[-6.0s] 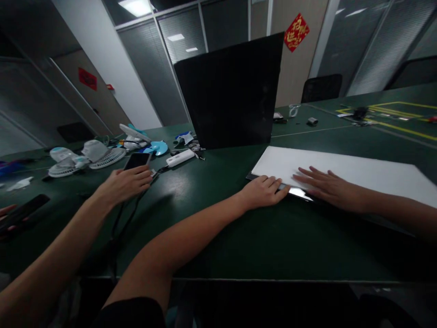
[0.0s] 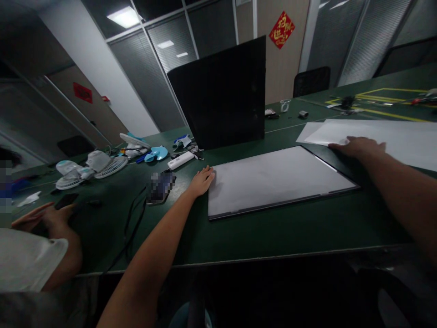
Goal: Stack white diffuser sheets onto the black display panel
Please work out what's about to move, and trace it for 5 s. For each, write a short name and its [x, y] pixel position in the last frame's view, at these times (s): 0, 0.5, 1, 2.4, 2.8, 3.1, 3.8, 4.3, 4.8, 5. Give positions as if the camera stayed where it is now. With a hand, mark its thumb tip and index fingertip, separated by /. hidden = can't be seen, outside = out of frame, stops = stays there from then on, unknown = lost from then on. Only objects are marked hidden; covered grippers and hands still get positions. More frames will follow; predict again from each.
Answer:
glossy white sheet: [379, 139] [371, 126] [287, 175] [270, 182] hidden hidden hidden hidden hidden hidden
white diffuser sheet: hidden hidden [367, 135] [396, 143] [292, 172] [276, 179] [268, 186] [268, 186] [268, 186] hidden
white diffuser sheet: hidden hidden hidden hidden [372, 136] [372, 136] [372, 136] [354, 133] [320, 160] [293, 170]
right hand: [330, 142]/[348, 139] [323, 120]/[341, 118] [252, 203]/[248, 184] [328, 138]/[334, 142] [257, 195]/[251, 191] [256, 208]/[243, 200] [319, 141]/[331, 136] [331, 136]/[345, 133] [294, 152]/[299, 148] [272, 192]/[268, 180]

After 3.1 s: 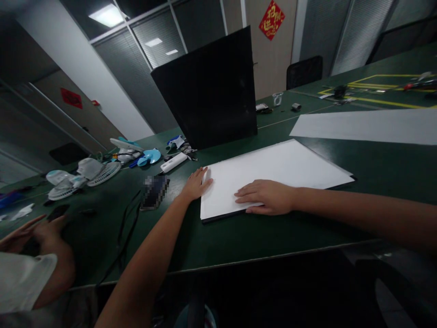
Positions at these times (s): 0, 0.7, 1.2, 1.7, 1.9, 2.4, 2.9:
white diffuser sheet: [270, 177] [262, 183] [262, 183] [262, 183] hidden hidden hidden
white diffuser sheet: [369, 126] [369, 126] [348, 124] [313, 154] [287, 166] [270, 183] [258, 181]
right hand: [249, 209]/[236, 201] [312, 135]/[325, 128] [324, 128]/[338, 125] [285, 148]/[291, 144] [265, 190]/[261, 178] [280, 177]/[273, 151] [308, 175]/[324, 162]

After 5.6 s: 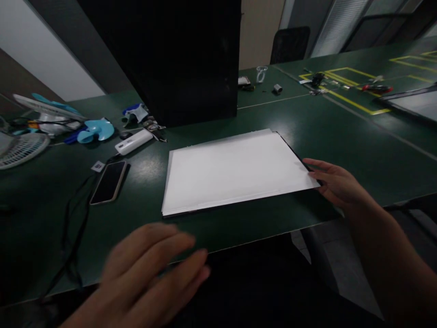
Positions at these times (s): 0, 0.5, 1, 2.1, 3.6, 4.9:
black display panel: hidden [275, 175] [315, 172] [302, 178] [226, 171] [229, 171]
translucent white diffuser sheet: hidden hidden hidden hidden [342, 138] [229, 171]
white diffuser sheet: [236, 170] [270, 169] [316, 160] [355, 132] hidden [330, 112]
right hand: [308, 174]/[304, 162] [365, 205]/[362, 190] [363, 191]/[370, 179] [327, 138]/[325, 129] [298, 141]/[308, 133] [270, 139]/[265, 130]

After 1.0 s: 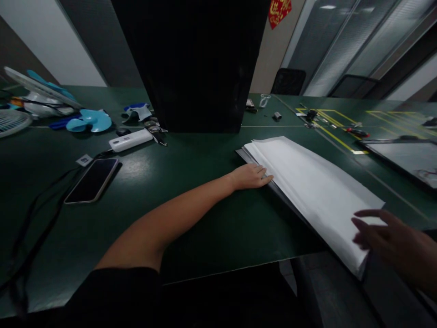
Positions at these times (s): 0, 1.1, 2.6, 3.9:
black display panel: [307, 199] [295, 203] [223, 186] [226, 186]
translucent white diffuser sheet: hidden hidden [332, 171] [226, 186]
white diffuser sheet: [314, 190] [345, 168] hidden [326, 148]
left hand: [263, 178]/[272, 177] [244, 190]/[252, 185] [183, 232]/[204, 218] [163, 224]/[160, 214]
right hand: [354, 226]/[360, 214] [320, 169]/[319, 161] [295, 167]/[303, 161] [270, 161]/[266, 153]

